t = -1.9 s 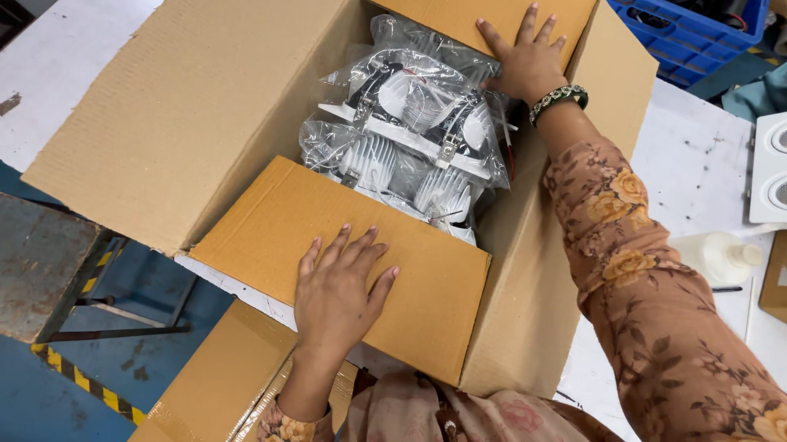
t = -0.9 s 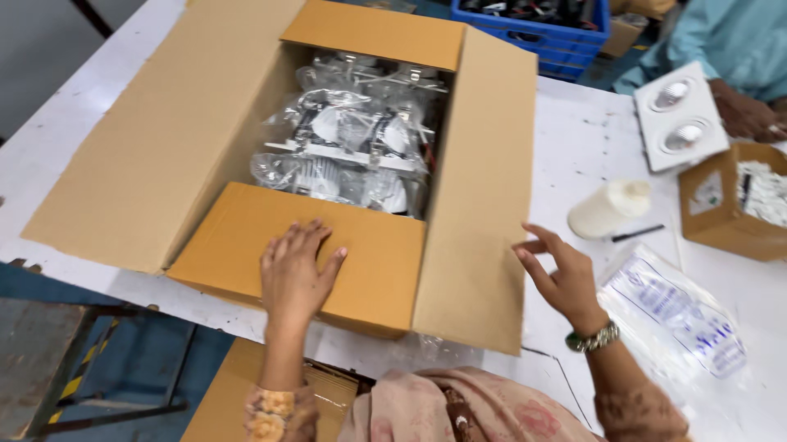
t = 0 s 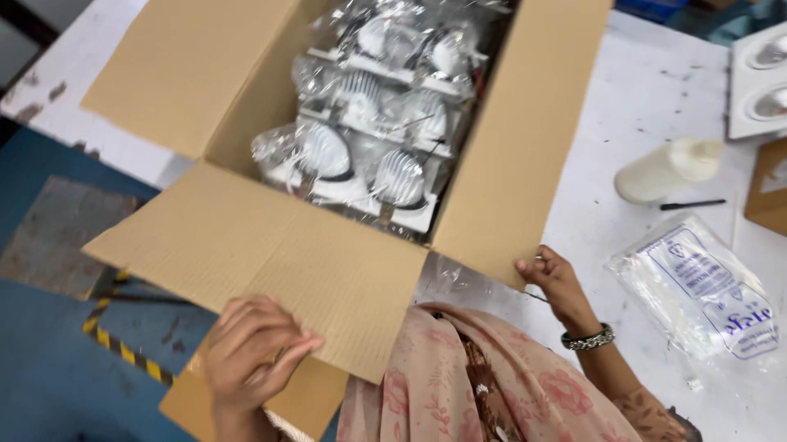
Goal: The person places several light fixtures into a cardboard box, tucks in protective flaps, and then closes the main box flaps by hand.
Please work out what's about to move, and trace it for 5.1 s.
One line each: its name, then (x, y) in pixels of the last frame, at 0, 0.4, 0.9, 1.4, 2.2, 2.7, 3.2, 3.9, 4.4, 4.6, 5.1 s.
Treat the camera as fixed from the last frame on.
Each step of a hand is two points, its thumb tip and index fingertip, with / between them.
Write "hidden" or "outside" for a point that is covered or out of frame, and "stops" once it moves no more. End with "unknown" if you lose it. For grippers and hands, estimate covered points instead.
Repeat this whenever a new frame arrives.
large cardboard box: (363, 110) (363, 107) (359, 122) (362, 143) (365, 133) (374, 134) (380, 121) (367, 120) stops
empty clear plastic bag: (453, 280) (453, 280) (453, 280) (453, 280) (453, 280) (453, 280) (453, 280) (561, 271) (538, 255) (543, 275) (555, 284)
left hand: (319, 332)/(296, 328) (250, 331)/(271, 300) (217, 377)/(251, 343) (229, 416)/(231, 404) (229, 356)/(256, 331) (262, 341)/(271, 328) (342, 286)/(306, 274) (517, 323)/(514, 290) (519, 265)/(531, 227) (526, 255)/(533, 219) (537, 255)/(542, 227)
right hand: (519, 263)/(515, 250) (515, 263)/(511, 253) (513, 278)/(508, 259) (504, 283)/(497, 268) (511, 283)/(506, 265) (532, 279)/(528, 268) (569, 272)/(562, 267) (511, 300)/(529, 287) (528, 299)/(527, 302) (573, 327)/(566, 329) (575, 346)/(579, 328)

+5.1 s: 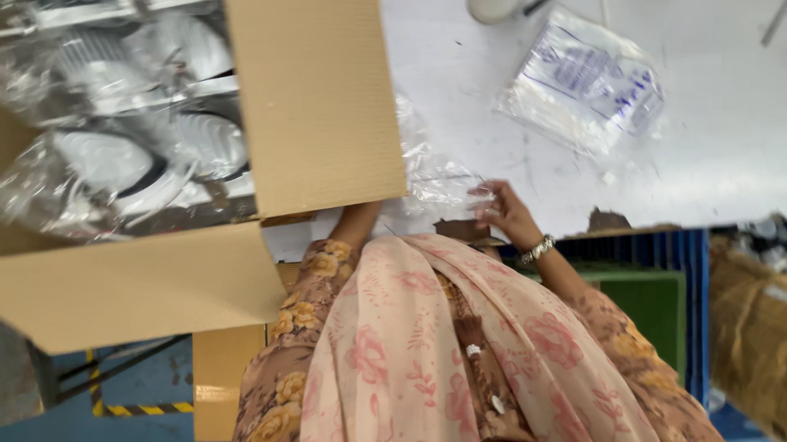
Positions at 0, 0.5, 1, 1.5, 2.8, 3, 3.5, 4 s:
large cardboard box: (129, 92) (129, 92) (129, 92) (129, 92) (123, 66) (106, 70) (117, 60) (129, 28)
empty clear plastic bag: (428, 169) (419, 141) (423, 155) (424, 142) (380, 143) stops
left hand: (400, 149)/(392, 116) (428, 188)/(430, 173) (407, 210)/(416, 190) (398, 215)/(391, 194) outside outside (158, 156)/(123, 118) outside
right hand: (480, 212)/(480, 192) (394, 190)/(386, 167) (374, 156)/(363, 140) (424, 201)/(415, 195) (394, 135)/(392, 116) (392, 143)/(390, 125) (413, 151)/(412, 134) (388, 149)/(386, 128)

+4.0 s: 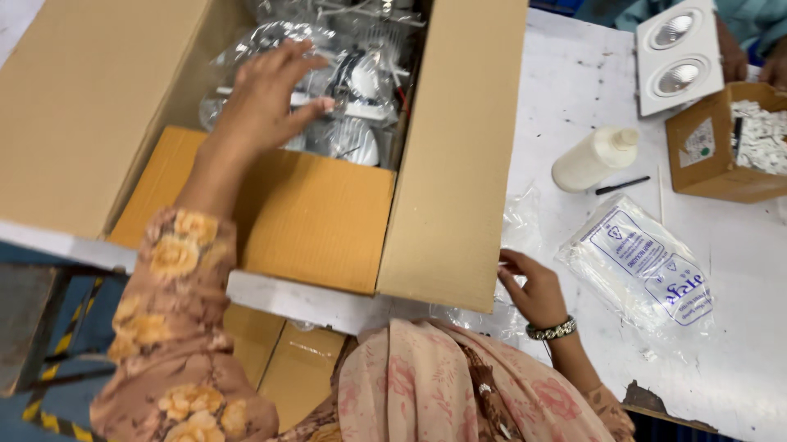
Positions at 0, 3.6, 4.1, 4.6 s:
right hand: (500, 269)/(502, 251) (434, 331)/(433, 320) (420, 345)/(421, 333) (420, 367)/(423, 351)

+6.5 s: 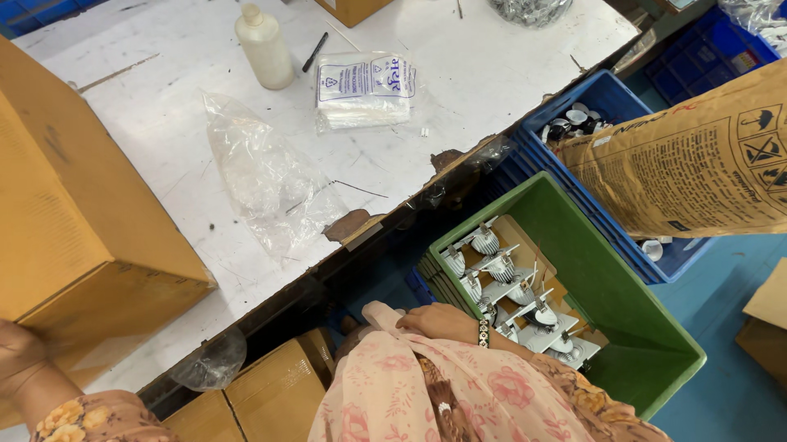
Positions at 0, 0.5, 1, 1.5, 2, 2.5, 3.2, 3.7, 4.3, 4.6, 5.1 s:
right hand: (410, 336)/(401, 328) (423, 333)/(404, 322) (426, 275)/(422, 272) (351, 296)/(319, 287) (322, 308)/(285, 299) (316, 304)/(275, 296) (290, 276)/(278, 269) (288, 281)/(294, 279) (283, 297)/(286, 291) (286, 303)/(285, 292) (283, 297)/(283, 286)

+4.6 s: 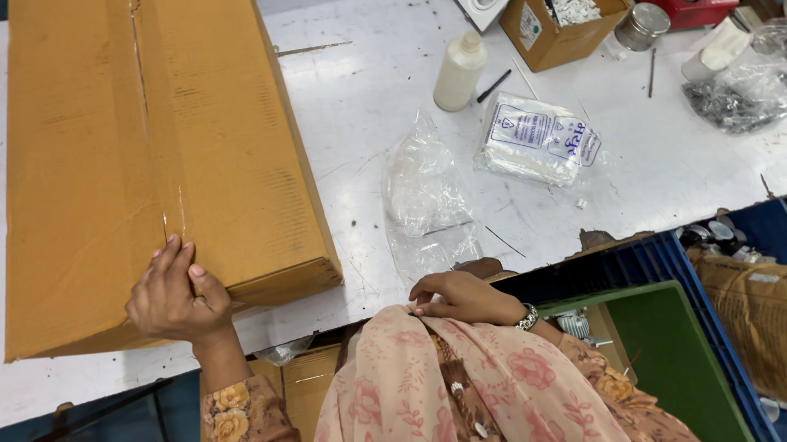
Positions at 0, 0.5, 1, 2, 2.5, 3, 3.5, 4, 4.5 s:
large cardboard box: (154, 147) (154, 147) (125, 186) (156, 178) (138, 156) (143, 154) stops
bagged white twin light fixture: hidden hidden (171, 111) (171, 111) (171, 111) (171, 111) (151, 109) (94, 49) (148, 21)
left hand: (190, 265)/(191, 244) (204, 268)/(140, 258) (409, 260)/(363, 214) (269, 222)/(242, 189) outside unknown
right hand: (420, 311)/(415, 298) (418, 303)/(414, 291) (426, 286)/(418, 268) (448, 273)/(441, 264) (443, 216)/(439, 212) (430, 199)/(423, 191) (449, 200)/(445, 199) (432, 196)/(429, 192) (429, 114)/(425, 109)

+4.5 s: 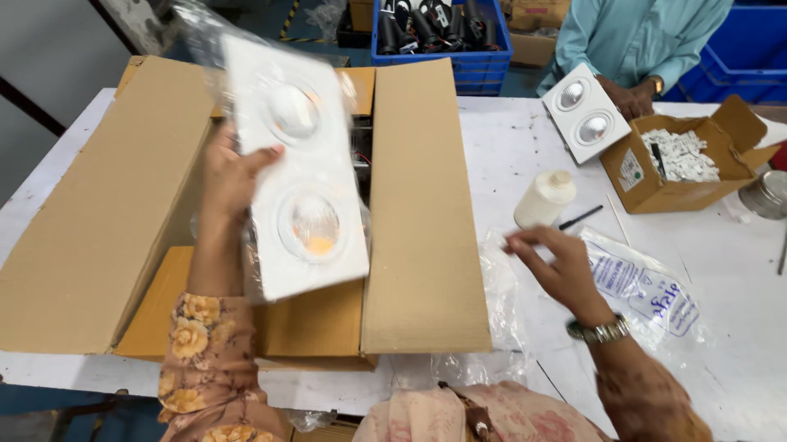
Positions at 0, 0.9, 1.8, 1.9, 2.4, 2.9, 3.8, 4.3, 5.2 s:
bagged white twin light fixture: (299, 172) (391, 227) (402, 230) (405, 231) (393, 233) (361, 240) (297, 233) (302, 229) (311, 233)
left hand: (280, 151)/(266, 123) (350, 203)/(352, 177) (333, 210)/(321, 193) (340, 214)/(320, 196) (340, 251)/(306, 227) (333, 229)/(324, 229) (282, 208)/(279, 186) (268, 234)/(256, 188) (287, 238)/(258, 202)
right hand: (510, 247)/(507, 240) (388, 213)/(370, 191) (519, 330)/(513, 321) (501, 325)/(494, 317) (472, 337)/(465, 334) (466, 335)/(458, 333) (488, 344)/(482, 339) (487, 349)/(479, 345) (603, 415)/(602, 422)

